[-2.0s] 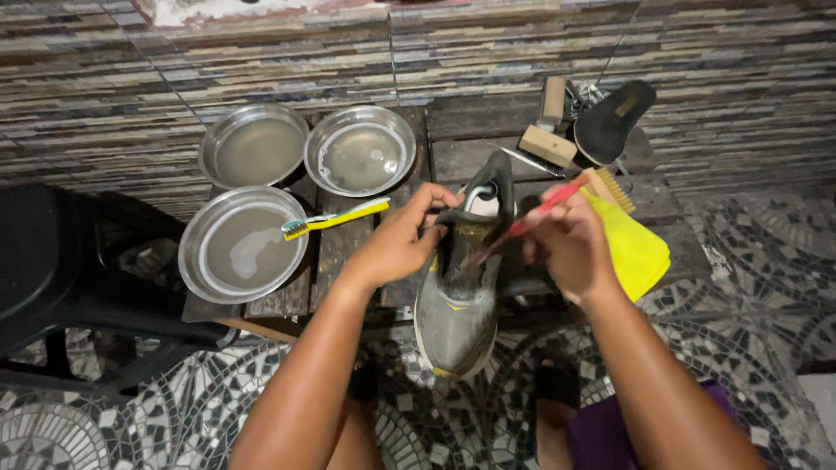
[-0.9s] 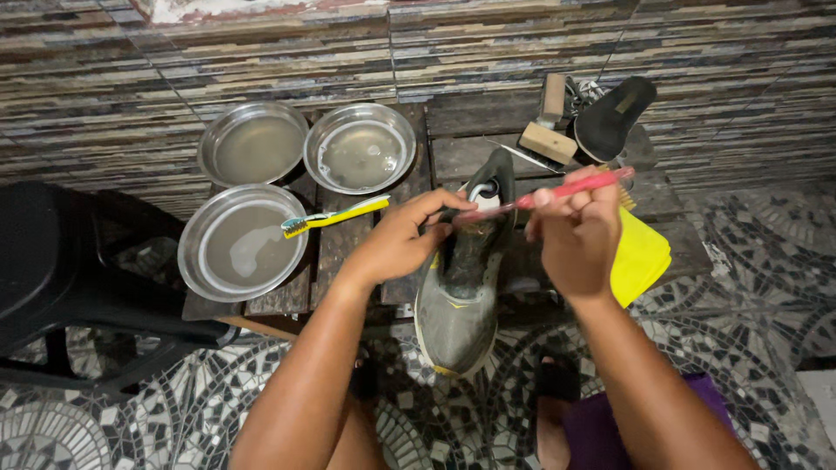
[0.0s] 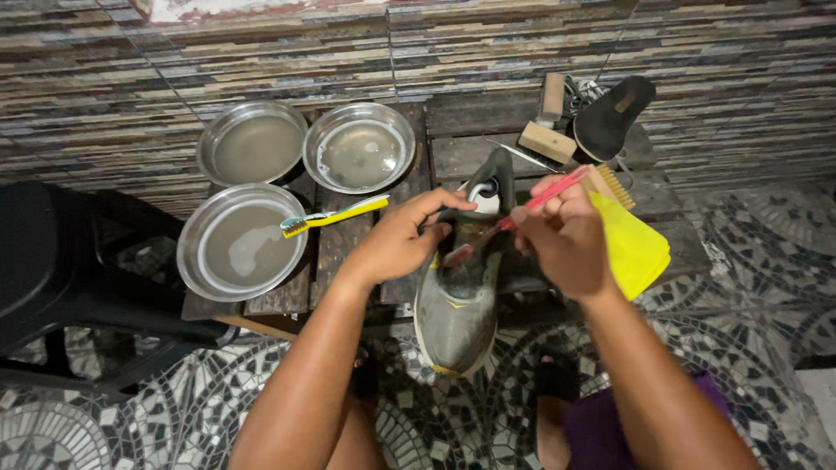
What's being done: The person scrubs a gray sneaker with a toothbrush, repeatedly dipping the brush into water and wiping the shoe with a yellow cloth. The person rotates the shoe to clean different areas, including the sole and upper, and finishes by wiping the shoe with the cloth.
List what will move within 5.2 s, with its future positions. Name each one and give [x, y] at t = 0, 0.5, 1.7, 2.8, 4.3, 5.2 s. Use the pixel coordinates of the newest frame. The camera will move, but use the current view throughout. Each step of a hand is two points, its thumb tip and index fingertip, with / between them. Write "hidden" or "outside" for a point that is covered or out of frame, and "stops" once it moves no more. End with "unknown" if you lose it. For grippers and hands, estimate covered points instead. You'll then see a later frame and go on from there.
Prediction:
red toothbrush: [519, 215] [539, 200] [512, 225] [520, 226] [538, 195] [580, 201]
left hand: [451, 228]/[470, 207] [448, 229]/[470, 207] [446, 228]/[471, 206] [447, 227]/[472, 206] [448, 229]/[469, 208] [479, 218]/[483, 220]
right hand: [517, 212]/[535, 194] [541, 194]/[558, 183] [506, 225]/[525, 210] [521, 220]/[535, 214] [539, 187]/[554, 175] [612, 182]/[610, 178]

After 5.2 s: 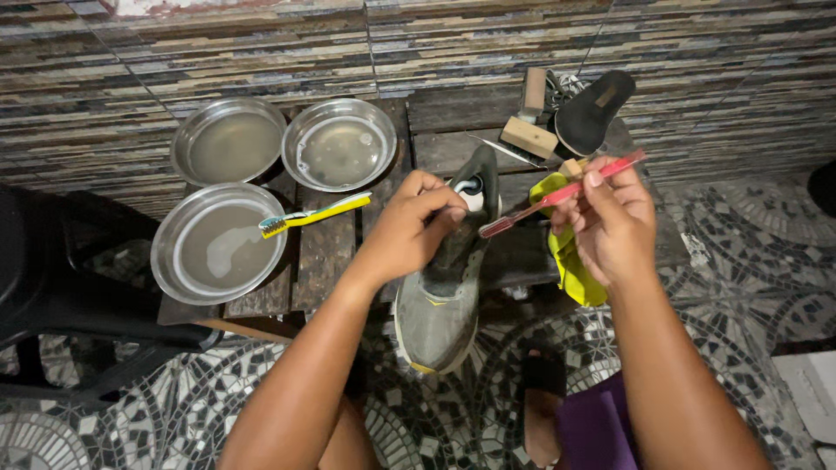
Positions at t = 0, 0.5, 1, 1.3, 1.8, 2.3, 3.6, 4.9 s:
red toothbrush: [562, 195] [515, 229] [509, 234] [503, 228] [529, 211] [508, 219] [521, 218] [495, 221]
right hand: [592, 175]/[591, 171] [529, 229]/[521, 222] [511, 233]/[509, 234] [493, 224]/[496, 227] [537, 207]/[537, 202] [508, 214]/[509, 216] [527, 212]/[521, 214] [507, 209]/[492, 217]

